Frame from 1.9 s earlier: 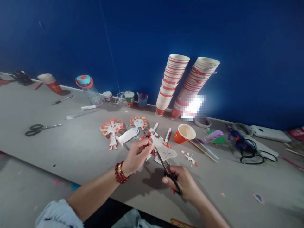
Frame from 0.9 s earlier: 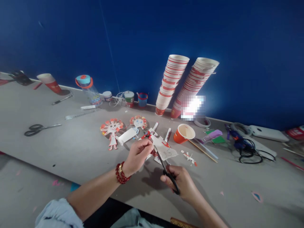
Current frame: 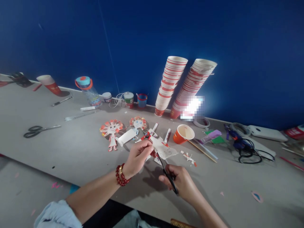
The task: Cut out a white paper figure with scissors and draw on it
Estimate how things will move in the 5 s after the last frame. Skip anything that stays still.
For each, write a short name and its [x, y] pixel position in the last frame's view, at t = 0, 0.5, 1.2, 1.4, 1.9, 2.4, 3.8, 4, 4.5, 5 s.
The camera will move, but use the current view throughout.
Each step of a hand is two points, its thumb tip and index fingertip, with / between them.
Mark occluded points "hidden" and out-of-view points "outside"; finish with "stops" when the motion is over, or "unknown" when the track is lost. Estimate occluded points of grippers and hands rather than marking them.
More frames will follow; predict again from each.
white paper figure: [162, 148] [158, 140] [157, 140] [159, 141] [162, 146] [163, 146] [164, 147] [164, 147] [166, 151] [166, 151]
left hand: [153, 146]/[152, 155] [150, 142]/[149, 147] [149, 143]/[147, 148] [150, 144]/[149, 149] [153, 147]/[152, 153] [154, 148]/[153, 154] stops
right hand: [157, 177]/[172, 181] [164, 178]/[168, 187] [165, 179]/[168, 181] [164, 178]/[168, 181] [166, 176]/[170, 180] [166, 176]/[172, 180] [164, 177]/[176, 180] stops

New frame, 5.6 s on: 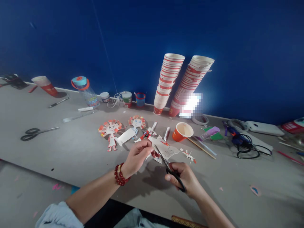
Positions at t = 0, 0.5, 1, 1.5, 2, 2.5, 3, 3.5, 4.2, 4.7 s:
right hand: [164, 176]/[177, 179] [164, 177]/[174, 179] [167, 175]/[171, 183] [166, 174]/[169, 182] [166, 174]/[170, 182] [166, 175]/[172, 181] [166, 176]/[174, 181] stops

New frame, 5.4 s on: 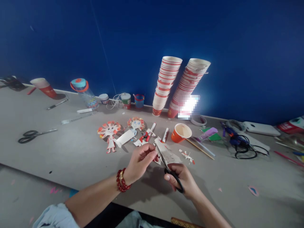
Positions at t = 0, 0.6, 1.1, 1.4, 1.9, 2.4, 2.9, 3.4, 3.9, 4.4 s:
white paper figure: [167, 154] [166, 155] [167, 157] [167, 157] [159, 146] [159, 151] stops
left hand: [156, 151]/[157, 157] [156, 151]/[155, 158] [158, 154]/[156, 159] [159, 154]/[156, 159] [151, 144]/[150, 151] [151, 147]/[149, 153] stops
right hand: [164, 176]/[174, 180] [164, 175]/[165, 175] [162, 175]/[165, 178] [163, 175]/[167, 180] [163, 177]/[167, 187] [164, 177]/[171, 184] [163, 176]/[170, 183] [164, 176]/[171, 183] [164, 176]/[172, 182] [164, 177]/[173, 182]

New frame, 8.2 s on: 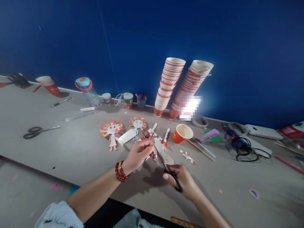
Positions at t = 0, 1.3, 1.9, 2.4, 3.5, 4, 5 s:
black-handled scissors: [167, 169] [160, 181] [164, 185] [171, 186] [173, 181] [198, 154] [183, 151]
white paper figure: [162, 153] [161, 152] [163, 157] [165, 160] [163, 155] [167, 154] [164, 152]
left hand: [153, 147]/[152, 154] [159, 150]/[155, 159] [162, 156]/[157, 165] [163, 158]/[158, 168] [160, 156]/[159, 166] [156, 149]/[159, 159] [156, 148]/[156, 156]
right hand: [162, 175]/[173, 180] [167, 163]/[163, 164] [168, 168]/[164, 170] [169, 164]/[168, 166] [168, 159]/[168, 161] [189, 149]/[193, 142] [168, 159]/[172, 154]

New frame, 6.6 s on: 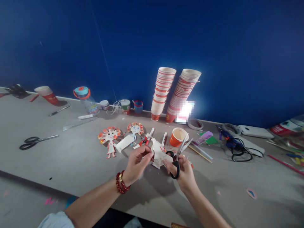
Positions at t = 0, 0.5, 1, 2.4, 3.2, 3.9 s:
black-handled scissors: [177, 157] [184, 158] [162, 174] [159, 174] stops
right hand: [161, 163]/[168, 160] [170, 162]/[172, 162] [157, 183]/[162, 188] [152, 181]/[162, 188] stops

